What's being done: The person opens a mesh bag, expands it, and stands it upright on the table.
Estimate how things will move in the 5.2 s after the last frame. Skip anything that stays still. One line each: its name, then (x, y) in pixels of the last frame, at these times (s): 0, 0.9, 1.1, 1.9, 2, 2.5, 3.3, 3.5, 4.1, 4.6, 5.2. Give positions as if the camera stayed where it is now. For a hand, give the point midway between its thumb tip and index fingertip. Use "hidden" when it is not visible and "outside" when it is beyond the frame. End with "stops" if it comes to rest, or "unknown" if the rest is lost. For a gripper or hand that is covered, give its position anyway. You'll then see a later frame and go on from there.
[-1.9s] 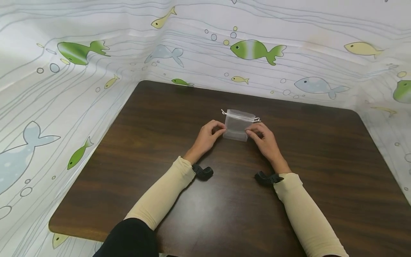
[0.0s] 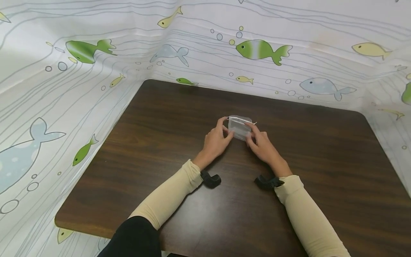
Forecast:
left hand: (228, 124) (226, 126) (227, 127) (224, 128) (224, 129) (226, 127) (224, 128) (224, 127) (222, 126) (226, 128) (232, 132)

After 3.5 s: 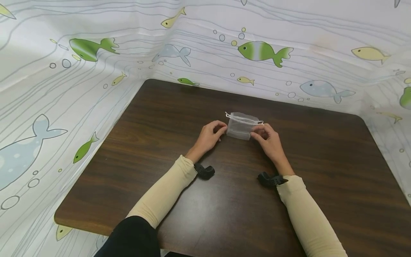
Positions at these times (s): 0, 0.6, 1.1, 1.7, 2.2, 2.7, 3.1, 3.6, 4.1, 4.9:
left hand: (225, 128) (223, 126) (227, 128) (232, 133) (229, 128) (226, 125) (227, 128) (227, 128) (229, 128) (224, 126)

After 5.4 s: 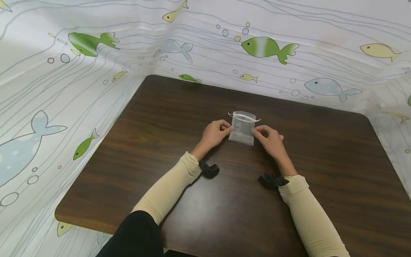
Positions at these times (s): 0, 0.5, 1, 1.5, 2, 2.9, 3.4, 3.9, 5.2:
translucent white mesh drawstring bag: (243, 128) (246, 121) (246, 125) (244, 129) (242, 120) (245, 128) (243, 128) (242, 127) (244, 119)

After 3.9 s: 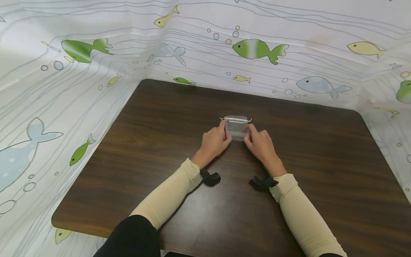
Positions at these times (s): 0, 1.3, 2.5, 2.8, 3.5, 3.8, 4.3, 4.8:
translucent white mesh drawstring bag: (236, 128) (238, 119) (238, 124) (239, 126) (239, 130) (240, 129) (233, 122) (232, 121)

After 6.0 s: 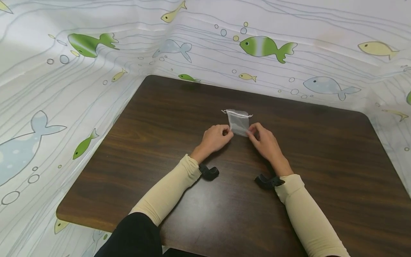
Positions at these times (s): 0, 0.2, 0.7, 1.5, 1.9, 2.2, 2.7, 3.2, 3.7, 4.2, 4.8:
left hand: (228, 135) (228, 129) (230, 126) (228, 126) (230, 127) (229, 124) (228, 123) (230, 126) (227, 125) (225, 125) (227, 122)

